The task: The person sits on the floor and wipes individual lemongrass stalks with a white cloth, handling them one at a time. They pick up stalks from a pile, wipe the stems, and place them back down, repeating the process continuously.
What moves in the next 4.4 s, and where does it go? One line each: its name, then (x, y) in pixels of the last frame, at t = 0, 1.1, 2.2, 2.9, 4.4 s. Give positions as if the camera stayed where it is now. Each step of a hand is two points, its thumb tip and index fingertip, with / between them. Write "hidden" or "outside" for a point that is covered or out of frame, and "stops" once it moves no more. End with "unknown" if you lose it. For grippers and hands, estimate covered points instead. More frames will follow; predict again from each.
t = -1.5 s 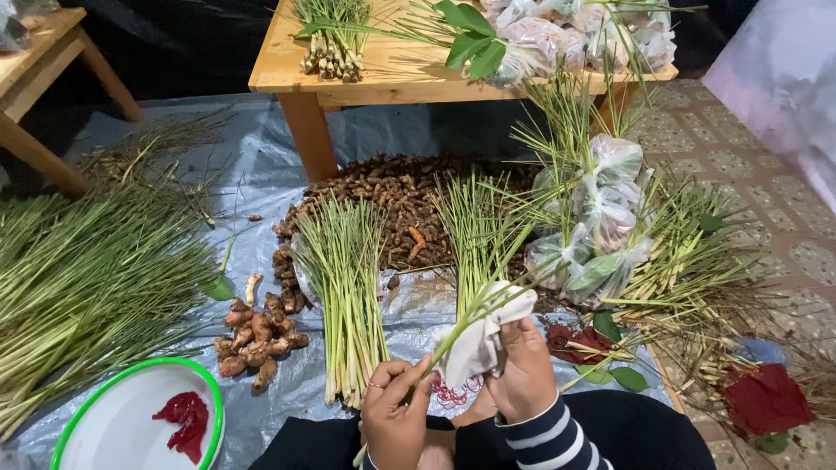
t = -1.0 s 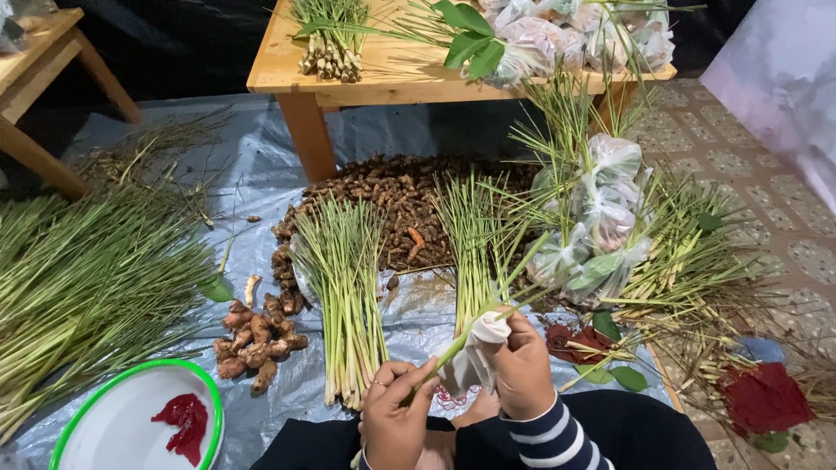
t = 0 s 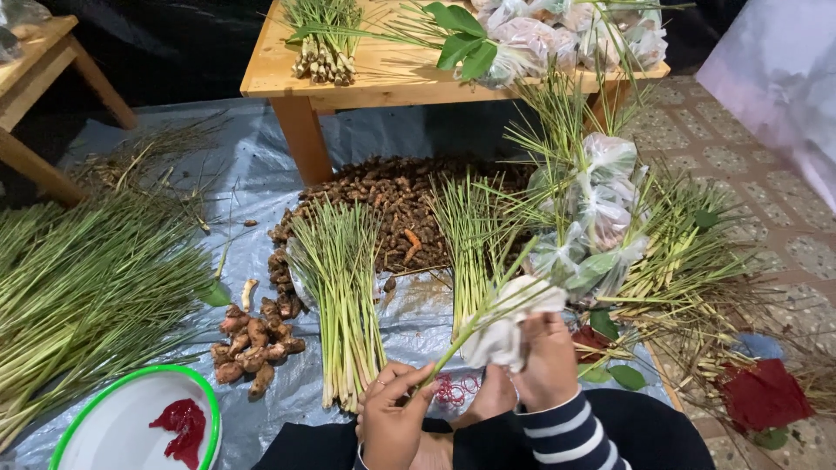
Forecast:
white cloth: (509, 324) (517, 343) (435, 341) (391, 365) (477, 305)
lemongrass stalk: (470, 329) (475, 342) (458, 316) (411, 347) (481, 327)
left hand: (435, 385)/(432, 362) (430, 385)/(430, 363) (428, 382)/(425, 376) (427, 384)/(407, 355) (452, 392)/(450, 377)
right hand: (535, 311)/(513, 319) (532, 315)/(533, 313) (441, 355)/(489, 279) (423, 352)/(412, 315) (505, 288)/(500, 296)

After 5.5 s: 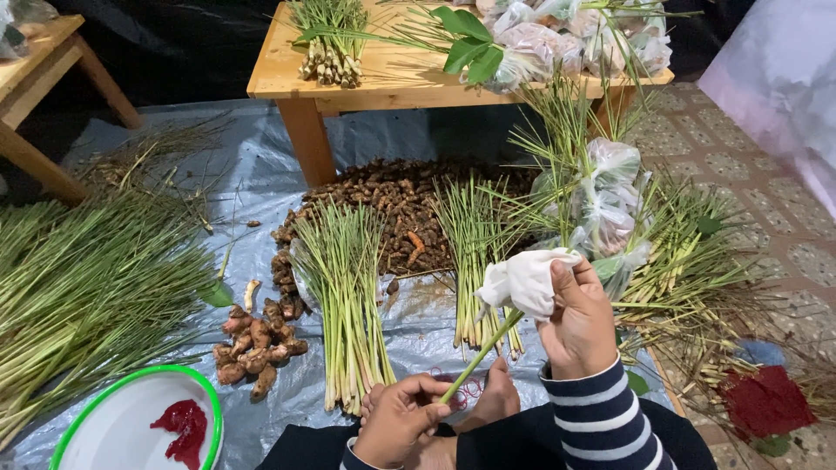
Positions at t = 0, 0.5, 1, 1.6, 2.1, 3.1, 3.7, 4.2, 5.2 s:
white cloth: (525, 282) (570, 259) (448, 322) (444, 329) (454, 323) (455, 320) (403, 388) (400, 402) (418, 440)
lemongrass stalk: (509, 321) (499, 321) (413, 314) (465, 299) (468, 305) (472, 276) (310, 339) (280, 338) (286, 350)
left hand: (449, 406)/(450, 392) (436, 407)/(437, 395) (423, 370)/(417, 355) (456, 395)/(450, 394) (458, 397)/(460, 399) (464, 408)/(468, 405) (373, 362)/(382, 360) (341, 361)/(355, 363) (326, 366)/(336, 368)
right hand: (556, 265)/(561, 255) (625, 236)/(606, 226) (476, 293)/(473, 300) (455, 311)/(442, 310) (478, 300)/(448, 314) (481, 295)/(451, 317) (405, 390)/(419, 395) (399, 411)/(403, 403) (420, 440)/(437, 444)

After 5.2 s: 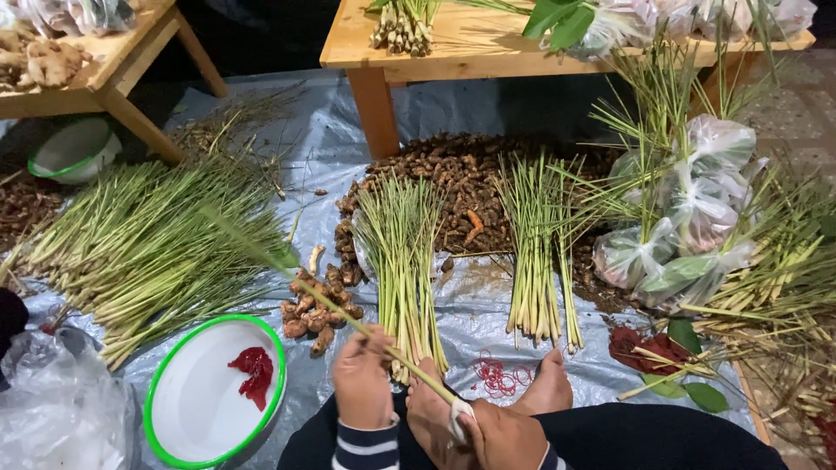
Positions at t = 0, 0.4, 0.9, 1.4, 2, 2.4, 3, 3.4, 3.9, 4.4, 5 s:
white cloth: (460, 418) (544, 410) (538, 396) (548, 374) (636, 290) (652, 296) (637, 296) (643, 297) (640, 301) (636, 303) (632, 304)
lemongrass stalk: (342, 313) (361, 259) (386, 277) hidden hidden hidden hidden hidden hidden hidden hidden
left hand: (378, 334)/(387, 338) (375, 296)/(373, 282) (394, 297)/(382, 282) (377, 287)/(382, 281) (456, 303)/(453, 323) (573, 320)/(567, 328) (569, 313)/(560, 313) (527, 298)/(523, 306) (549, 297)/(536, 293) (556, 287)/(540, 285) (543, 297)/(549, 289)
right hand: (463, 418)/(479, 425) (557, 395)/(545, 388) (546, 372)/(536, 370) (541, 392)/(572, 348) (650, 294)/(654, 275) (671, 294)/(670, 282) (658, 301)/(655, 292) (659, 300)/(653, 289) (655, 302)/(650, 293) (650, 303)/(645, 295) (655, 294)/(653, 298)

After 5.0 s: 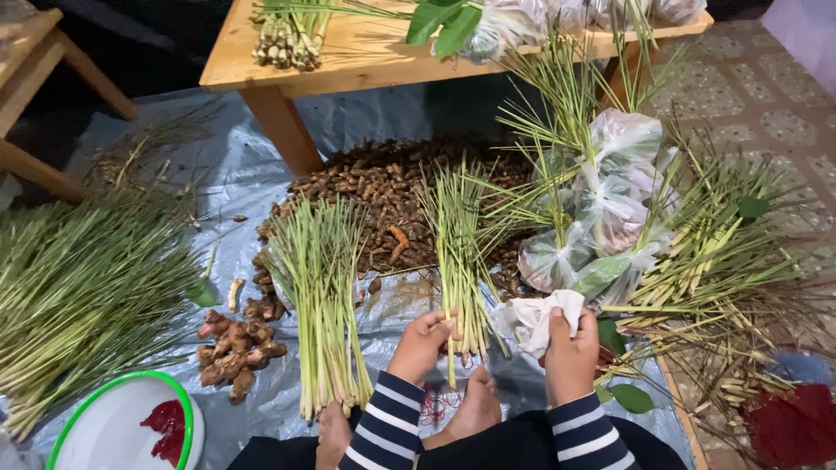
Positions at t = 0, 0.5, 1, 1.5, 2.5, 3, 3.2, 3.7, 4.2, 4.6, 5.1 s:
white cloth: (538, 321) (541, 330) (448, 409) (430, 446) (426, 435) (443, 419) (448, 406) (440, 403) (397, 438) (359, 454) (351, 453)
lemongrass stalk: (445, 281) (396, 269) (370, 271) (322, 303) (342, 283) (390, 277) (422, 282) (460, 261) (505, 322) (504, 345) (501, 356)
left hand: (450, 323)/(459, 312) (428, 342)/(426, 316) (429, 376)/(426, 348) (402, 387)/(396, 365) (390, 386)/(392, 377) (402, 397)/(409, 389) (418, 403)/(422, 397) (423, 405)/(423, 405) (390, 421)/(392, 422) (348, 429)/(354, 428) (339, 432)/(349, 433)
right hand: (558, 309)/(558, 313) (555, 320)/(557, 323) (452, 403)/(444, 399) (449, 425)/(425, 417) (427, 437)/(416, 421) (463, 444)/(446, 390) (469, 416)/(451, 363) (432, 419)/(431, 398) (550, 383)/(565, 368) (523, 379)/(532, 377) (523, 389)/(538, 401)

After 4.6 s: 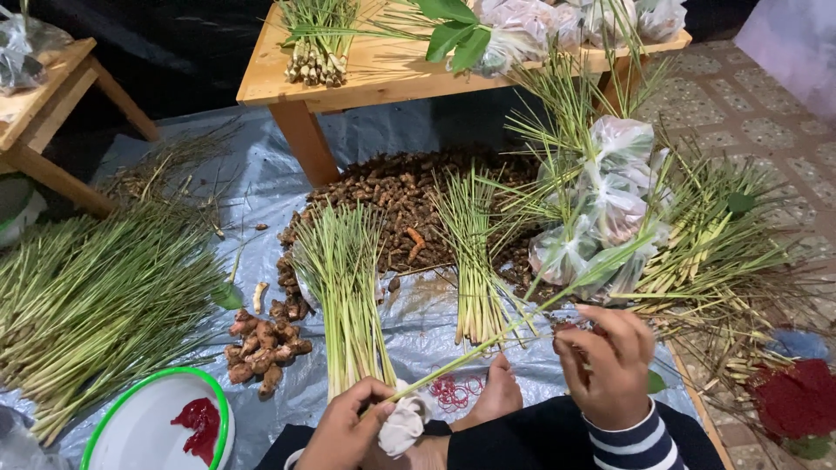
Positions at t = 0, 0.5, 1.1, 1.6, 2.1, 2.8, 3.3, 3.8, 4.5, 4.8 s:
white cloth: (402, 426) (394, 425) (380, 422) (380, 421) (379, 410) (399, 418) (404, 427) (447, 425) (403, 386) (417, 381)
lemongrass stalk: (536, 313) (533, 323) (532, 335) (521, 335) (490, 311) (518, 318) (537, 333) (540, 402) (385, 260) (381, 255)
left hand: (390, 402)/(395, 402) (382, 405)/(390, 407) (368, 401)/(374, 403) (368, 399)/(374, 402) (367, 389)/(369, 394) (390, 400)/(393, 404) (398, 412)/(402, 414) (446, 423)/(441, 427) (383, 376)/(383, 372) (401, 381)/(394, 377)
right hand: (557, 338)/(566, 335) (557, 348)/(573, 355) (544, 370)/(547, 375) (542, 343)/(542, 347) (692, 319)/(682, 321) (480, 366)/(481, 353) (491, 359)/(491, 363) (551, 328)/(538, 332) (645, 302)/(642, 301) (497, 376)/(487, 337)

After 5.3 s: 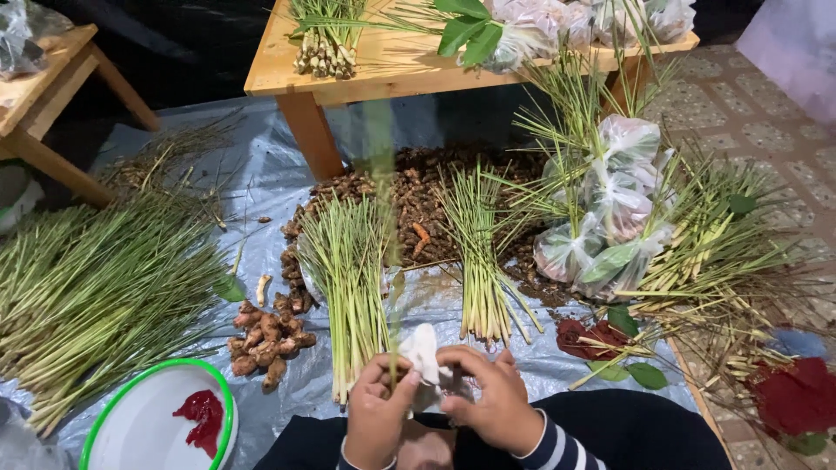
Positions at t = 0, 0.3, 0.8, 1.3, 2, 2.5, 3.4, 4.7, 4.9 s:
white cloth: (421, 359) (432, 367) (417, 385) (450, 362) (479, 381) (411, 396) (414, 397) (462, 349) (502, 333)
lemongrass stalk: (389, 261) (260, 254) (261, 251) (268, 282) (229, 328) (303, 283) (259, 305) (508, 255) (548, 275)
left hand: (419, 379)/(413, 372) (363, 369)/(360, 366) (364, 371)/(363, 370) (370, 357)/(373, 340) (299, 362)/(305, 344) (387, 359)/(388, 346) (379, 359)/(377, 352) (473, 404)/(455, 387) (473, 428)/(464, 404)
right hand: (444, 407)/(433, 366) (491, 324)/(499, 334) (447, 395)/(443, 383) (474, 361)/(454, 342) (489, 337)/(470, 362) (413, 397)/(409, 383) (422, 396)/(423, 380) (473, 347)/(459, 346) (515, 325)/(503, 314)

